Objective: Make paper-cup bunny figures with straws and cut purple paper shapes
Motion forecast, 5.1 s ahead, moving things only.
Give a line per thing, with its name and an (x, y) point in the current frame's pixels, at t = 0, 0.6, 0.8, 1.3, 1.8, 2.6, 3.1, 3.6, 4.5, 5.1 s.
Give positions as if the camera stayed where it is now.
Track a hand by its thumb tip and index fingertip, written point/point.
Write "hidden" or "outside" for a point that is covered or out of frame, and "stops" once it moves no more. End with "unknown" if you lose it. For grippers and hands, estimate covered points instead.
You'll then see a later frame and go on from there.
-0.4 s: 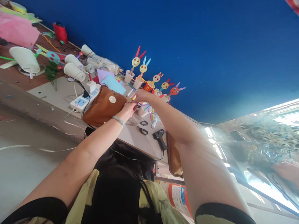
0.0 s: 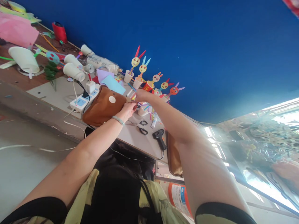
paper-cup bunny with light blue face and red ears: (144, 109) (145, 108) (145, 108) (147, 106) (147, 106) (147, 106) (147, 106) (147, 106) (149, 101) (144, 97)
left hand: (139, 104)/(136, 102) (140, 103)/(136, 102) (139, 103)/(136, 102) (137, 103)/(135, 102) (140, 101)/(136, 101) (141, 100)/(136, 101) (140, 101)/(136, 101) (141, 101)/(136, 101) (143, 109)/(141, 102) (146, 110)/(143, 104)
right hand: (136, 103)/(137, 101) (137, 91)/(134, 87) (146, 89)/(144, 86) (145, 114)/(145, 108) (147, 111)/(146, 112) (146, 111)/(146, 113) (146, 111)/(146, 113) (146, 112)/(146, 113) (148, 108)/(147, 108) (159, 109)/(158, 106)

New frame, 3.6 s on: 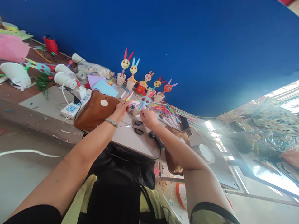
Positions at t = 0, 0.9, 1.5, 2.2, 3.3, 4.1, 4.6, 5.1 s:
paper-cup bunny with light blue face and red ears: (141, 106) (141, 101) (136, 98) (138, 97) stops
left hand: (134, 102)/(129, 103) (136, 109)/(134, 103) (139, 110)/(136, 104) (140, 110)/(136, 106) stops
right hand: (140, 112)/(140, 114) (141, 108)/(140, 108) (153, 108)/(152, 105) (156, 106)/(155, 109) unknown

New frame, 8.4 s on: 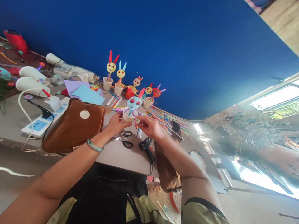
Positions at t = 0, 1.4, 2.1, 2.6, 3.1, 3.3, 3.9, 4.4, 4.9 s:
paper-cup bunny with light blue face and red ears: (132, 108) (160, 103) stops
left hand: (132, 123)/(129, 115) (131, 123)/(130, 119) (130, 122)/(129, 119) (129, 122)/(129, 119) (129, 122)/(129, 119) (129, 121)/(128, 119) (126, 113)/(128, 117) (135, 150)/(136, 152) (125, 161)/(125, 164)
right hand: (138, 124)/(136, 117) (159, 107)/(158, 107) (160, 108)/(159, 106) (158, 107)/(158, 107) (160, 109)/(159, 107) (154, 113)/(152, 110) (134, 145)/(132, 146) (140, 108)/(141, 104) (141, 100)/(142, 99)

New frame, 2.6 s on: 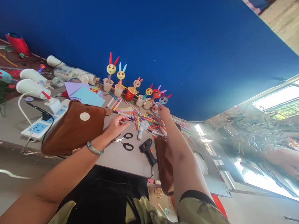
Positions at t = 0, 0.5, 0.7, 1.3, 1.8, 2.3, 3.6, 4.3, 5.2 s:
left hand: (129, 123)/(129, 121) (129, 123)/(129, 121) (129, 123)/(128, 121) (126, 115)/(128, 118) (135, 152)/(136, 154) (125, 163)/(125, 166) (126, 161)/(124, 165) (124, 160)/(127, 160) (127, 157)/(127, 146)
right hand: (158, 108)/(158, 108) (160, 110)/(160, 108) (154, 114)/(153, 111) (134, 147)/(133, 148) (140, 109)/(141, 105) (141, 102)/(142, 100) (142, 130)/(140, 128) (133, 165)/(131, 162) (131, 165)/(128, 164)

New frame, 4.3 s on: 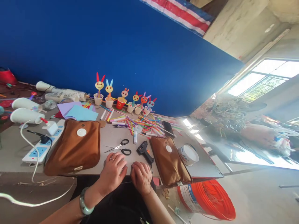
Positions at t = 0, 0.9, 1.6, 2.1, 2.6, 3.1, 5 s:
left hand: (125, 164)/(127, 164) (126, 161)/(125, 152) (126, 163)/(127, 155) stops
right hand: (134, 168)/(131, 166) (131, 169)/(129, 168) (153, 119)/(152, 119) (148, 111)/(148, 110) (151, 111)/(149, 112) (150, 112)/(148, 112) (148, 113)/(150, 112)

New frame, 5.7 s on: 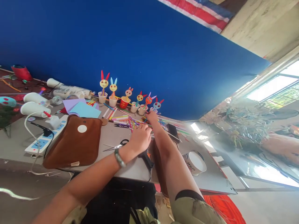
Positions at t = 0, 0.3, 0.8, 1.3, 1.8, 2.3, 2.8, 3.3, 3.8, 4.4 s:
left hand: (149, 135)/(150, 133) (145, 114)/(147, 112) (147, 110)/(147, 110) (146, 110)/(146, 111) stops
right hand: (146, 114)/(148, 114) (146, 114)/(147, 114) (149, 115)/(148, 115) (150, 113)/(149, 113) (150, 111)/(149, 111) (149, 111)/(149, 110) (150, 112)/(149, 111) (150, 111)/(149, 110) (151, 115)/(150, 113) (154, 119)/(153, 117)

